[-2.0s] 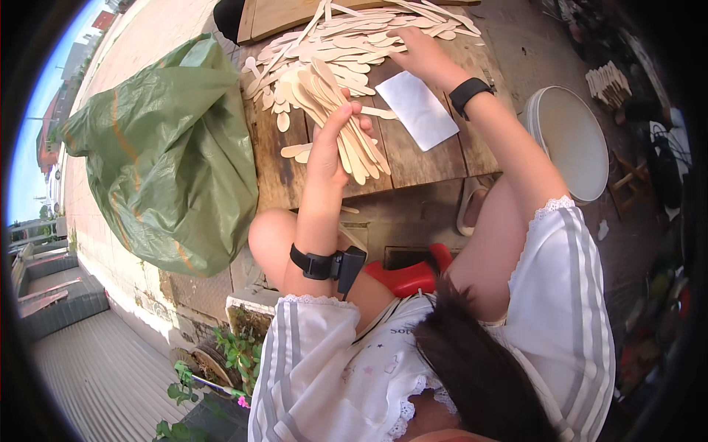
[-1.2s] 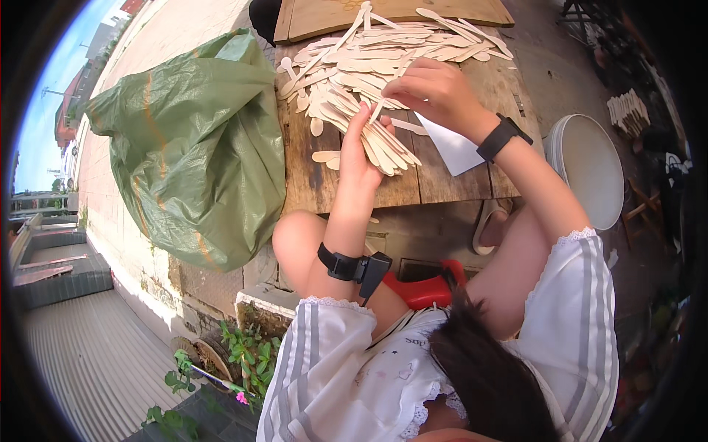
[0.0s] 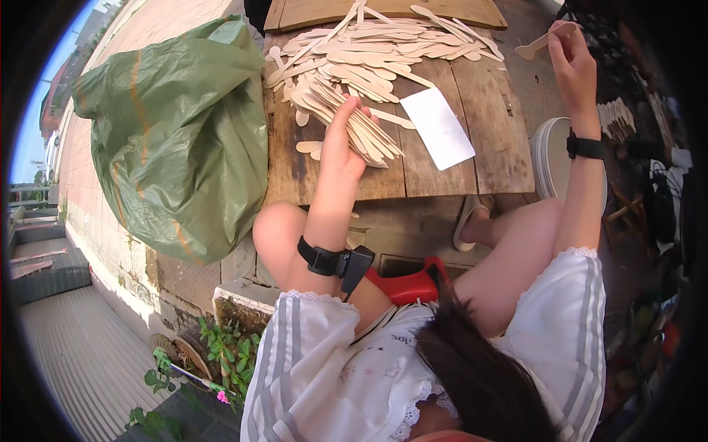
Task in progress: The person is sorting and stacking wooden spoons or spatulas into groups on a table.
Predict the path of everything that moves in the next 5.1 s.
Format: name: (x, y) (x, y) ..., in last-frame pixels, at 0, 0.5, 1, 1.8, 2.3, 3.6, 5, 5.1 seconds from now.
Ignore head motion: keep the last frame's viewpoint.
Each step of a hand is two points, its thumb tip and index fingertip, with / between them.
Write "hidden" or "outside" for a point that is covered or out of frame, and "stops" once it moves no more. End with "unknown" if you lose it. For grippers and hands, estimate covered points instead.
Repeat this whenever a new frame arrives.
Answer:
bundle of wooden spoons: (343, 117) (354, 115) (357, 106) (347, 101) (343, 105) (368, 107) (347, 108) (347, 108)
wooden spoon: (407, 74) (407, 74) (412, 70) (357, 88) hidden hidden hidden hidden
left hand: (353, 99)/(351, 98) (358, 96)/(358, 95) (372, 94)/(370, 83) (361, 88)/(361, 71) (355, 88)/(354, 77) (380, 99)/(383, 81) (348, 85)/(343, 76) (350, 84)/(344, 75)
right hand: (549, 37)/(550, 30) (572, 122)/(573, 110) (419, 77)/(426, 75) (372, 108)/(400, 107) (409, 78)/(408, 63) (382, 39)/(380, 40) (441, 55)/(444, 64) (445, 51)/(446, 60)

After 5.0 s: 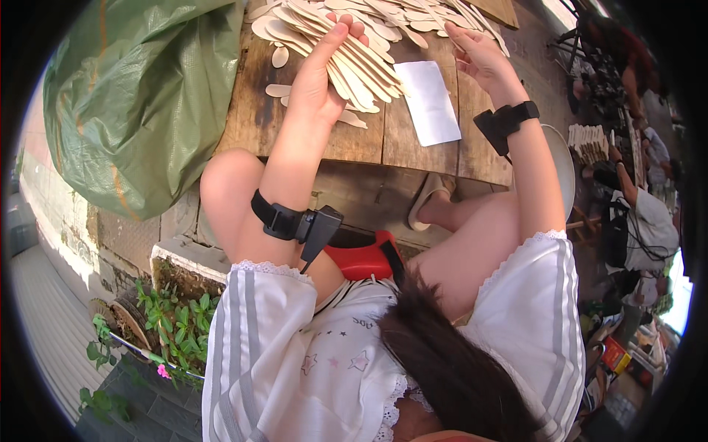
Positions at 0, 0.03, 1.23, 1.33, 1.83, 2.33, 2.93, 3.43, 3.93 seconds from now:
bundle of wooden spoons: (332, 53) (333, 53) (342, 52) (337, 53) (333, 54) (370, 68) (380, 74) (285, 41) (313, 45)
wooden spoon: (400, 24) (400, 24) (400, 29) (395, 29) (455, 32) (390, 74) (401, 86) hidden hidden
wooden spoon: hidden hidden hidden hidden hidden hidden hidden (377, 24) (377, 8)
left hand: (342, 28)/(337, 19) (344, 28)/(339, 18) (357, 36)/(355, 13) (354, 35)/(352, 13) (345, 30)/(341, 16) (385, 55)/(401, 56) (405, 80)/(412, 66) (268, 11)/(267, 3) (337, 53)/(341, 21)
right hand: (445, 26)/(442, 37) (452, 24)/(447, 34) (409, 46)/(419, 34) (406, 47)/(416, 35) (476, 1)/(478, 5) (404, 45)/(404, 35) (400, 53)/(406, 16) (398, 38)/(404, 24) (396, 39)/(400, 39)

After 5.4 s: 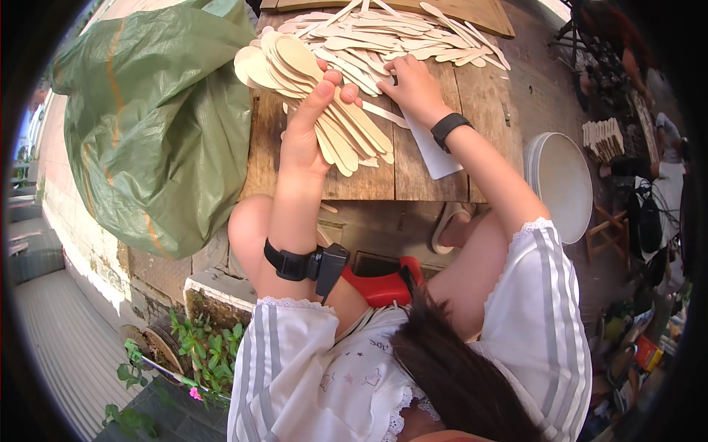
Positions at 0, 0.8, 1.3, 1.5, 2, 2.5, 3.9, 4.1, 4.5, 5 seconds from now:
bundle of wooden spoons: (314, 97) (328, 107) (342, 108) (329, 108) (324, 105) (328, 107) (329, 111) (326, 111) (327, 111) (329, 106)
wooden spoon: (374, 66) (405, 79) (369, 112) (348, 111) hidden hidden hidden hidden hidden hidden
wooden spoon: hidden hidden hidden hidden (368, 65) (377, 38) hidden hidden hidden hidden
wooden spoon: hidden hidden hidden hidden hidden hidden (355, 84) (350, 83) (338, 77) (350, 59)
left hand: (323, 88)/(320, 63) (343, 92)/(346, 72) (352, 102)/(364, 82) (343, 93)/(345, 72) (331, 89)/(328, 72) (327, 87)/(320, 74) (317, 84)/(324, 68) (313, 85)/(319, 69) (316, 83)/(321, 69) (324, 81)/(328, 62)
right hand: (381, 85)/(391, 70) (391, 21)/(383, 28) (342, 70)/(356, 68) (353, 40)/(360, 32) (378, 79)/(379, 63) (406, 19)/(404, 22) (379, 85)/(386, 78) (366, 93)/(372, 87) (368, 93)/(379, 93) (393, 106)/(407, 122)

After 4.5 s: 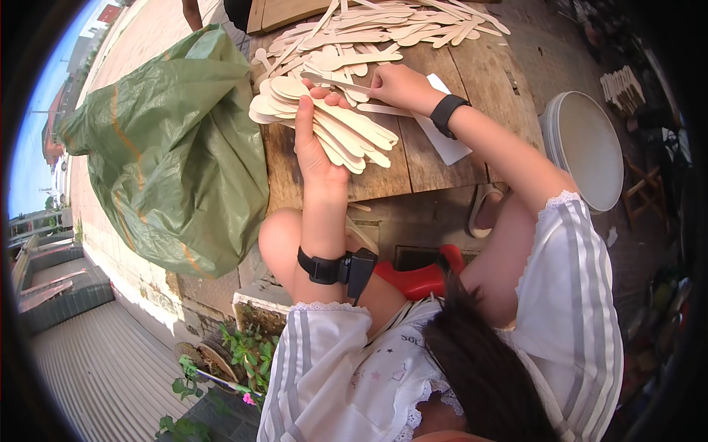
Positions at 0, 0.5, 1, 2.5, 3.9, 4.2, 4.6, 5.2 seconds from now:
bundle of wooden spoons: (323, 122) (323, 117) (318, 117) (326, 119) (305, 119) (297, 118) (345, 118) (297, 117)
wooden spoon: (337, 82) (331, 67) (334, 104) hidden hidden hidden hidden hidden
wooden spoon: hidden hidden hidden hidden (339, 75) (340, 57) (374, 116) hidden
left hand: (304, 99)/(308, 83) (310, 95)/(312, 76) (320, 102)/(317, 79) (323, 93)/(332, 85) (292, 91)/(299, 88) (290, 92)/(294, 84) (355, 102)/(368, 98) (287, 94)/(293, 89)
right hand: (369, 92)/(380, 89) (382, 103)/(402, 115) (380, 129)/(409, 129) (385, 114)/(382, 123) (364, 82)/(372, 79) (378, 10)/(374, 20) (359, 76)/(368, 71) (350, 68)/(353, 56)

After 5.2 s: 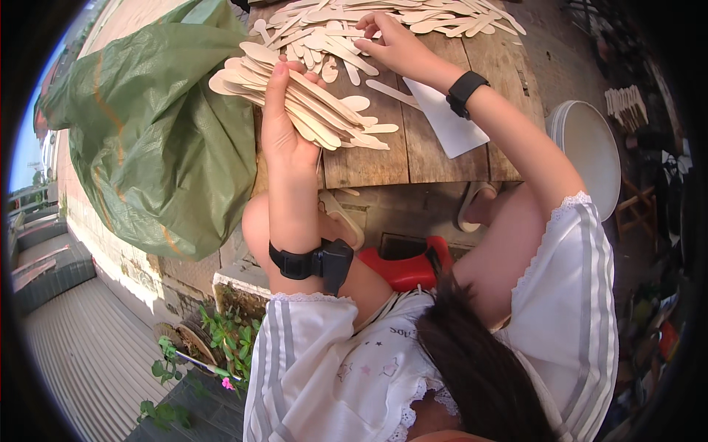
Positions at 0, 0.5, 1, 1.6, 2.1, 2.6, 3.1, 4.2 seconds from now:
bundle of wooden spoons: (290, 95) (269, 96) (281, 91) (280, 91) (283, 93) (278, 94) (269, 94) (272, 94)
wooden spoon: (350, 53) (335, 44) (285, 64) hidden hidden hidden hidden hidden
wooden spoon: hidden hidden hidden hidden (331, 50) (268, 61) (254, 58) hidden
left hand: (281, 69)/(288, 64) (251, 73)/(264, 72) (276, 70)/(286, 59) (290, 73)/(282, 62) (289, 74)/(286, 54) (271, 70)/(268, 51) (277, 77)/(260, 56) (267, 72)/(263, 64)
right hand: (351, 47)/(356, 35) (361, 50)/(369, 52) (333, 64)/(339, 84) (339, 71)/(347, 90) (352, 71)/(370, 71) (315, 69)/(352, 68) (320, 64)/(359, 70) (348, 86)/(372, 77)

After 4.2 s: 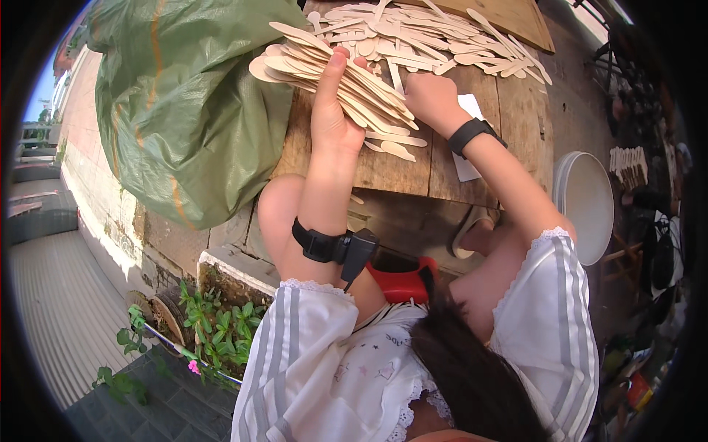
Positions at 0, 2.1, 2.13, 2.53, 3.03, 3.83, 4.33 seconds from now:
bundle of wooden spoons: (334, 80) (322, 79) (320, 79) (327, 79) (336, 78) (348, 77) (378, 91)
broken wooden spoon piece: hidden (422, 68) (422, 68) (462, 109) stops
wooden spoon: hidden hidden hidden (418, 59) (422, 62) (475, 62) (404, 87)
left hand: (339, 57)/(333, 49) (311, 58)/(317, 45) stops
right hand: (392, 95)/(414, 94) (431, 70)/(435, 69) (432, 70)/(437, 69) (438, 61)/(451, 73) (420, 75)/(433, 71) outside (382, 42)/(388, 40)

